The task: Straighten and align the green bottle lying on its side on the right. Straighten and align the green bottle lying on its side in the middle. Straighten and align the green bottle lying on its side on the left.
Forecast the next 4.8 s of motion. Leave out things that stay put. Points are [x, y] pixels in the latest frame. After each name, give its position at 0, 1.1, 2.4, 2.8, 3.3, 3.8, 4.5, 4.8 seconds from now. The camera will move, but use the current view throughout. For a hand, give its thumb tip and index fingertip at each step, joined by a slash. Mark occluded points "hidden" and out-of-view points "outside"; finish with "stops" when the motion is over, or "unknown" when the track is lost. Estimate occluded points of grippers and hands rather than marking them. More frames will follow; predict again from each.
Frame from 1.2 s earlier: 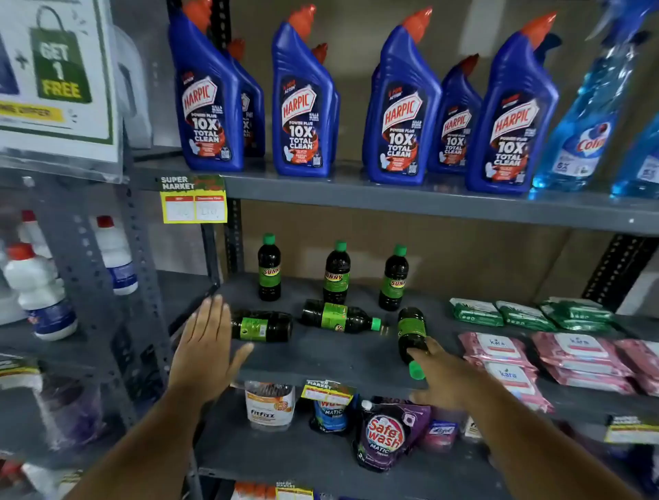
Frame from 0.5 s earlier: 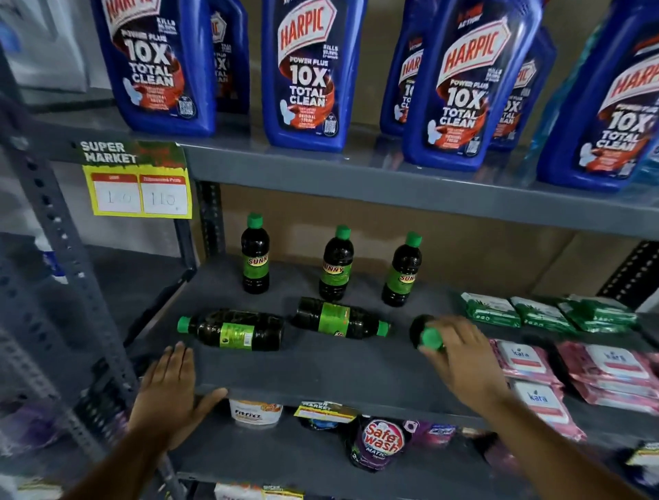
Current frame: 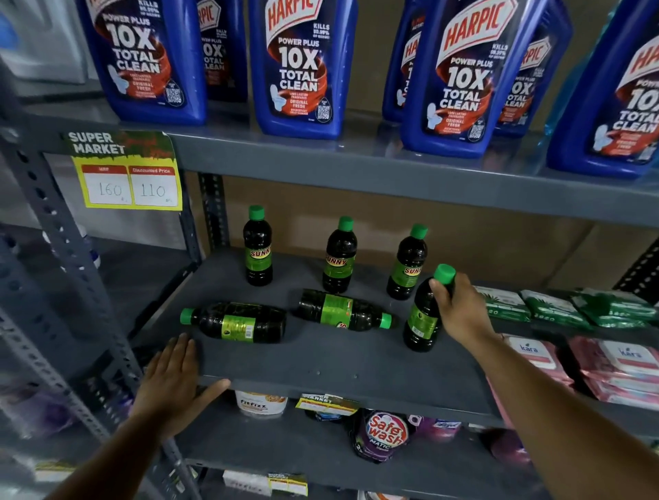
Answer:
dark bottle with green cap and label: [343, 312] [337, 310] [347, 301] stops
dark bottle with green cap and label: [236, 323] [236, 323] [232, 320] [235, 285] [245, 292] [245, 291] stops
left hand: [224, 380]/[189, 341] [227, 370]/[189, 331] [229, 370]/[189, 331] [227, 368]/[189, 330] [215, 355]/[191, 328] [206, 342]/[195, 317] stops
right hand: [432, 281]/[446, 290] [386, 317]/[354, 282] [255, 344]/[248, 294] [234, 316]/[256, 279] [236, 327]/[248, 297] [230, 327]/[253, 296] [279, 324]/[330, 316] [329, 324]/[360, 304]

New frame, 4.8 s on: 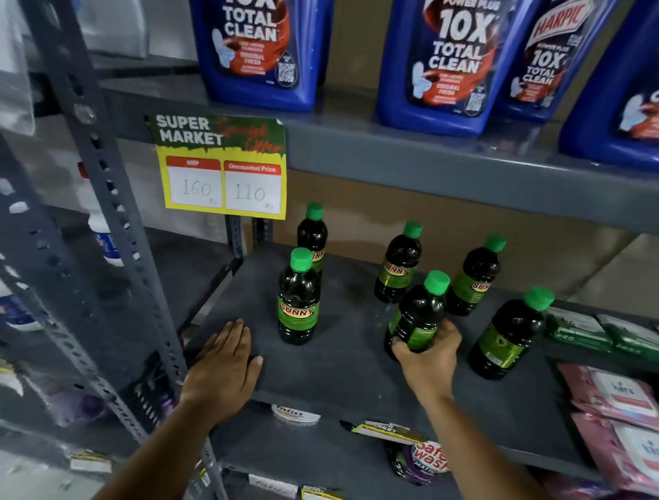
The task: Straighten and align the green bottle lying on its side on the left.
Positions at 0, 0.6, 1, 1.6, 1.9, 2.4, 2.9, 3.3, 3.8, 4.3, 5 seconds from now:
dark bottle with green cap and label: [509, 335] [509, 335] [509, 335] [509, 335] [509, 335] [506, 328] [502, 333] [521, 378] stops
dark bottle with green cap and label: [417, 318] [410, 313] [406, 309] [405, 307] [403, 307] [403, 307] [403, 307] [403, 307] [403, 307] [408, 318] [413, 355]
right hand: [391, 341]/[428, 322] [383, 344]/[429, 306] [390, 342]/[425, 310] [382, 341]/[431, 307] [473, 335]/[545, 353] [470, 341]/[514, 329] [471, 357]/[501, 336] [483, 405]/[513, 381] [381, 364]/[438, 322] [378, 344]/[409, 328] [363, 393]/[431, 357]

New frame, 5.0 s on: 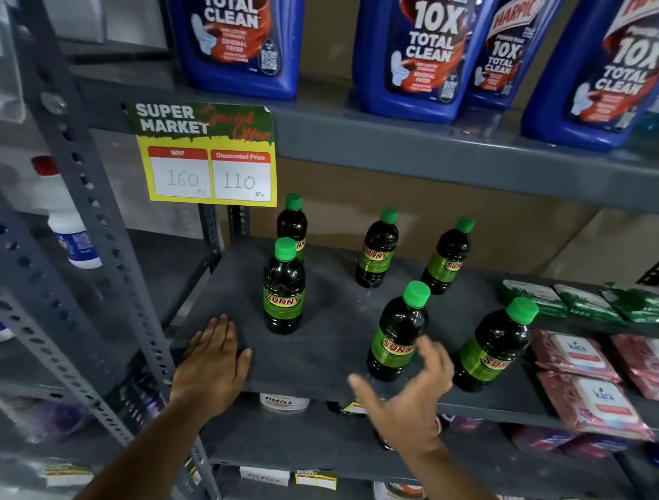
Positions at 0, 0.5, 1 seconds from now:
dark bottle with green cap and label: [284, 288] [286, 286] [281, 331]
right hand: [355, 372]/[415, 332] [270, 325]/[293, 295] [268, 369]/[285, 340]

